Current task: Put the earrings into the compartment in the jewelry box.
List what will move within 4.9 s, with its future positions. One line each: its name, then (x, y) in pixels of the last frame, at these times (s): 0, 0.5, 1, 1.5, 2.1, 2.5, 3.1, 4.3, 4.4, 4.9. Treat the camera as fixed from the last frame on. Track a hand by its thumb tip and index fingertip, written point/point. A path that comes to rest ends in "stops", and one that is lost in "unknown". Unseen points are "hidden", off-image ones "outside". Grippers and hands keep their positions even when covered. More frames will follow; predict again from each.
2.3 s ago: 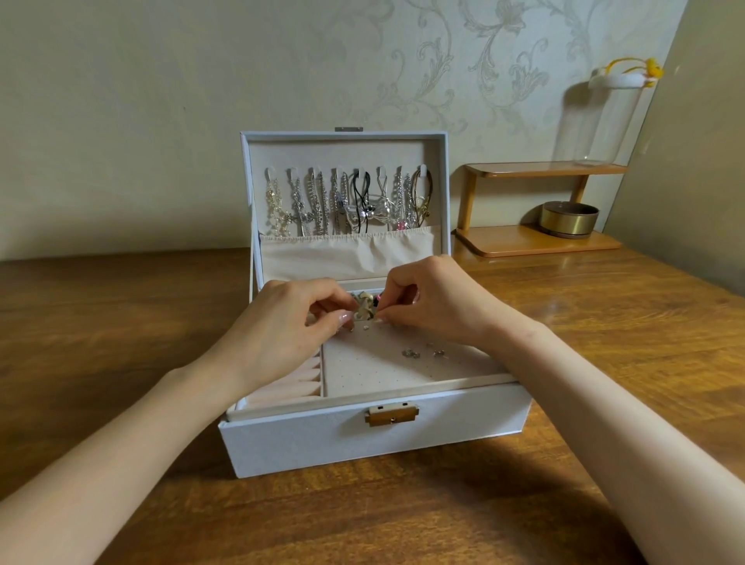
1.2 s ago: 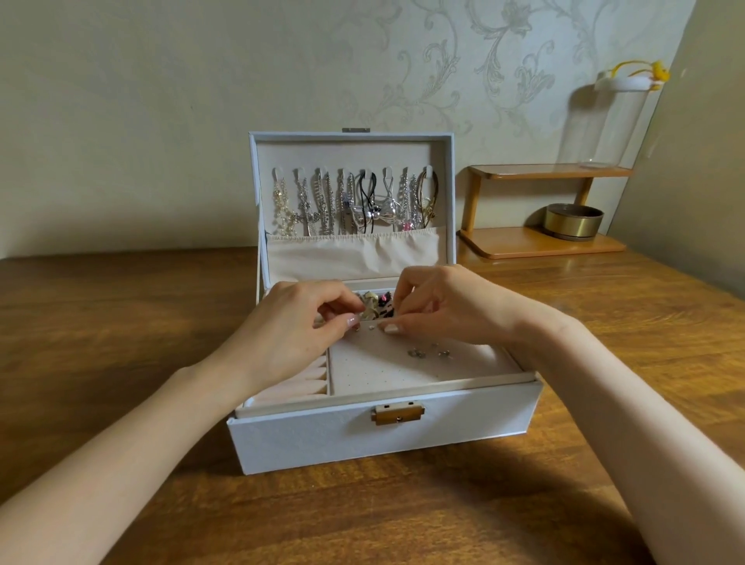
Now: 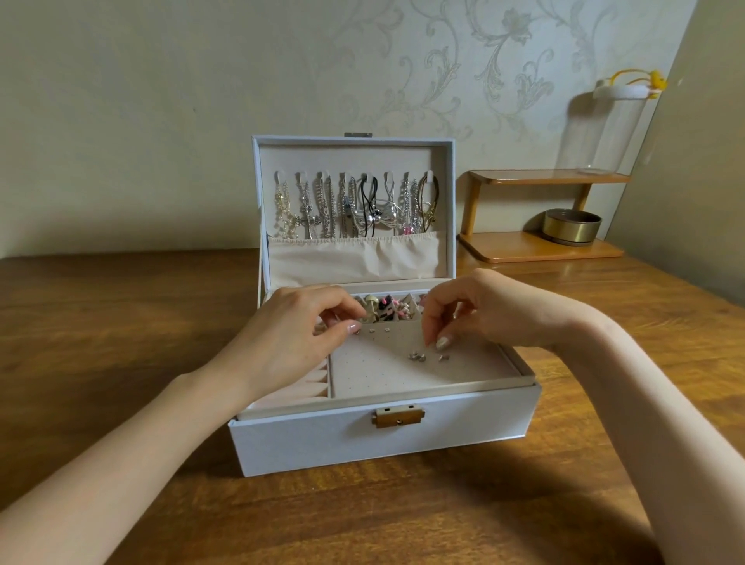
small silver stud earring: (433, 346) (442, 351) (435, 334) (396, 305) (390, 295) (395, 313) (397, 324) hidden hidden (401, 328)
small crystal stud earring: (443, 358) (443, 358) (443, 358) (443, 358) (443, 358) (443, 358) (443, 358) (450, 345) (424, 314) (359, 320)
left hand: (360, 321)/(373, 313) (360, 323)/(373, 313) (360, 317)/(375, 311) (342, 298)/(355, 290) (350, 302)/(361, 294) (342, 301)/(355, 296) (344, 308)/(356, 303) (456, 344)/(449, 339) (429, 319)/(423, 316) (359, 322)/(360, 321)
right hand: (433, 348)/(424, 344) (446, 358)/(434, 349) (432, 340)/(432, 333) (399, 313)/(394, 299) (385, 312)/(381, 279) (399, 318)/(397, 308) (393, 325)/(399, 319) (448, 270)/(436, 267) (448, 269)/(435, 265) (421, 351)/(410, 341)

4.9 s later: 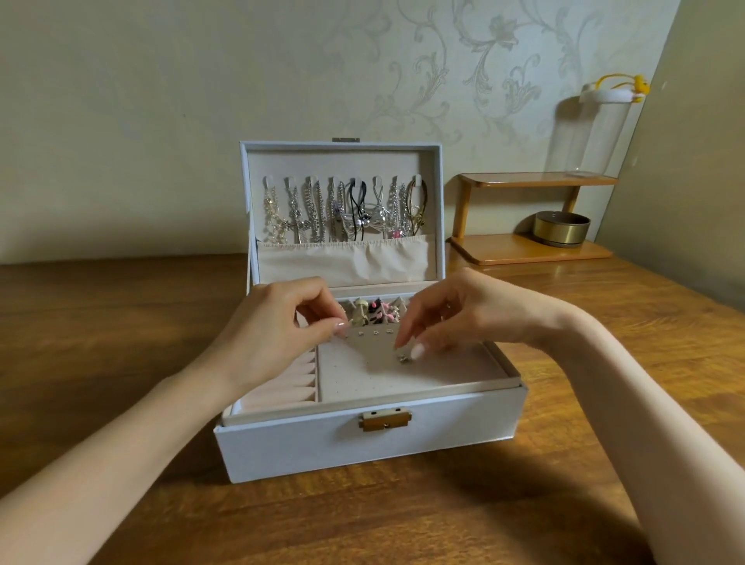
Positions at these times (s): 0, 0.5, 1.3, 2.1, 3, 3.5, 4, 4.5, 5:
small crystal stud earring: (347, 323) (346, 315) (333, 317) (324, 314) (396, 306) (406, 319) (407, 319) (409, 328) (406, 328)
small silver stud earring: (403, 359) (403, 361) (398, 319) (386, 299) (409, 288) (411, 287) (409, 287) (423, 275) (433, 272)
left hand: (346, 325)/(347, 324) (345, 315)/(342, 315) (335, 317)/(336, 319) (327, 316)/(324, 314) (400, 308)/(400, 307) (409, 322)/(407, 316) (406, 324)/(404, 318) stops
right hand: (407, 353)/(396, 343) (402, 371)/(397, 359) (410, 319)/(397, 319) (393, 303)/(383, 303) (413, 293)/(406, 276) (415, 291)/(408, 282) (411, 290)/(405, 285) (424, 277)/(421, 269) (431, 274)/(431, 265)

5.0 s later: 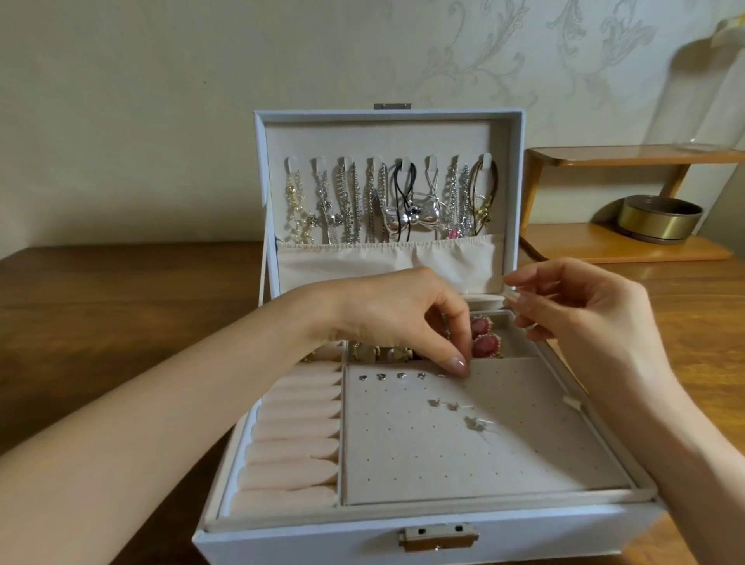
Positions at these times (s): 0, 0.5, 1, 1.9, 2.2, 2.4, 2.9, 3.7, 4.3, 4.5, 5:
small crystal stud earring: (466, 370) (468, 374) (392, 367) (385, 389) stops
small silver stud earring: (506, 292) (501, 295) (495, 294) (486, 308) (464, 324) (456, 337) (450, 343) (426, 300) (378, 381) stops
small silver stud earring: (434, 402) (434, 402) (434, 402) (434, 402) (434, 402) (434, 402) (434, 402) (434, 402) (434, 402) (434, 402) (453, 395)
left hand: (468, 372)/(471, 362) (468, 374)/(469, 364) (402, 373)/(396, 370) (390, 338)/(403, 352) (405, 343)/(407, 305) (455, 356)/(451, 312) (458, 367)/(454, 324) (434, 313)/(444, 290) (385, 394)/(388, 378) (395, 392)/(374, 391) (398, 391)/(381, 382)
right hand: (502, 293)/(505, 284) (497, 302)/(498, 288) (497, 299)/(493, 286) (484, 316)/(479, 280) (459, 335)/(458, 278) (455, 343)/(446, 286) (451, 345)/(442, 299) (425, 401)/(438, 393) (466, 337)/(465, 332) (457, 396)/(451, 383) (439, 411)/(447, 396)

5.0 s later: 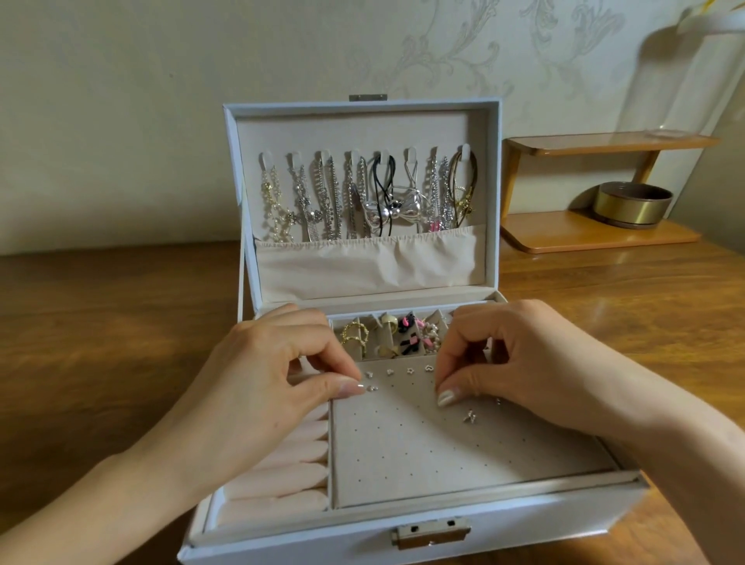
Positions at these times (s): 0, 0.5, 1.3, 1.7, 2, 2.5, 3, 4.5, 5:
small silver stud earring: (440, 390) (434, 393) (440, 345) (442, 347) (445, 384) (396, 300) (418, 345) (461, 353) (464, 351)
small crystal stud earring: (470, 417) (470, 417) (470, 417) (470, 417) (470, 417) (470, 417) (468, 386) (486, 310) (480, 309)
left hand: (384, 389)/(367, 380) (369, 386)/(360, 374) (378, 387)/(334, 415) (373, 380)/(369, 382) (452, 388)/(442, 375) (406, 306)/(401, 305) (428, 351)/(420, 348) (455, 354)/(449, 352) (460, 353)/(449, 349)
right hand: (426, 406)/(434, 392) (423, 403)/(433, 393) (441, 362)/(430, 339) (427, 376)/(428, 326) (427, 401)/(443, 350) (450, 459)/(445, 412) (449, 402)/(464, 389) (494, 322)/(486, 307) (487, 319)/(480, 311)

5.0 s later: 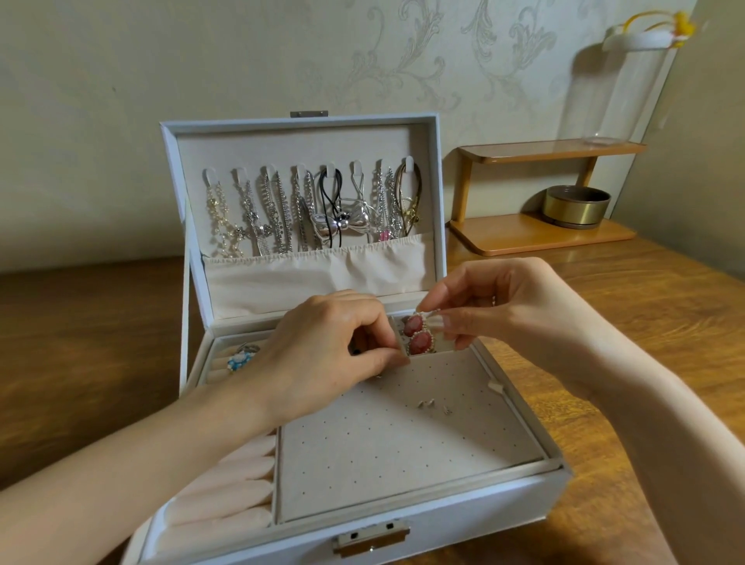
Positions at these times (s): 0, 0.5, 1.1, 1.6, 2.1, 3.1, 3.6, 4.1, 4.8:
small crystal stud earring: (426, 315) (425, 313) (432, 306) (456, 306) (458, 304) (409, 324) (409, 342) (402, 343) (383, 341)
small silver stud earring: (421, 404) (421, 404) (421, 404) (421, 404) (421, 404) (421, 404) (421, 404) (418, 405) (412, 383)
left hand: (408, 359)/(395, 356) (409, 363)/(395, 360) (404, 360)/(391, 356) (410, 361)/(398, 360) (410, 362)/(397, 362) (414, 340)/(402, 305) (414, 344)/(413, 335) (406, 344)/(406, 340) (395, 346)/(396, 305)
right hand: (430, 325)/(422, 318) (427, 323)/(421, 318) (430, 315)/(423, 309) (455, 320)/(453, 310) (460, 316)/(457, 309) (397, 343)/(391, 285) (398, 355)/(385, 288) (402, 425)/(407, 393) (400, 396)/(414, 381)

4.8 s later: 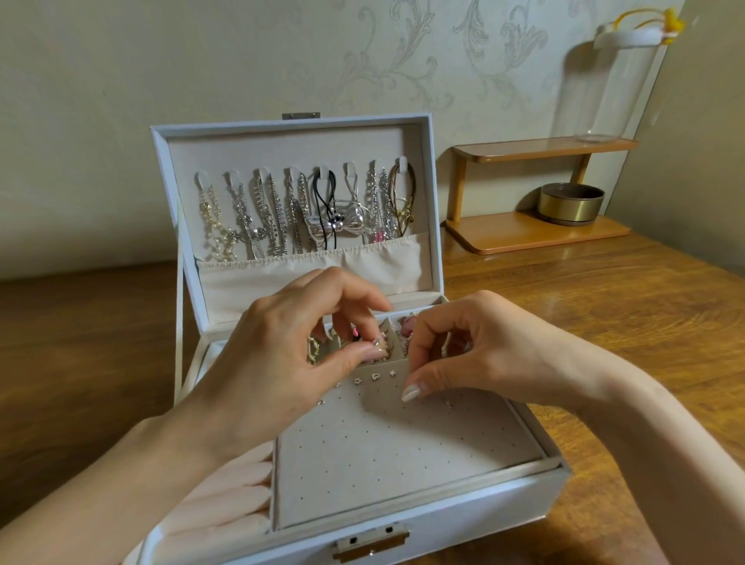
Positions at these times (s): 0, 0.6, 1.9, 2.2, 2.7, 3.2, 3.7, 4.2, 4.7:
small crystal stud earring: (378, 344) (379, 353) (363, 379) (363, 381) (365, 380) (364, 378) (357, 391) (356, 400) (356, 400)
small silver stud earring: (409, 386) (406, 387) (402, 369) (405, 352) (404, 352) (399, 354) (395, 354) (388, 355) (387, 373)
left hand: (390, 349)/(391, 307) (387, 352)/(397, 316) (371, 384)/(356, 385) (371, 387)/(356, 385) (369, 387)/(361, 385) (369, 382)/(359, 381) (374, 389)/(340, 406) (380, 357)/(380, 334) (383, 371)/(383, 360)
right hand: (396, 399)/(410, 383) (392, 399)/(406, 385) (398, 375)/(407, 370) (401, 360)/(415, 355) (401, 365)/(405, 349) (397, 364)/(396, 352) (396, 366)/(396, 354) (392, 369)/(407, 316) (372, 385)/(389, 335)

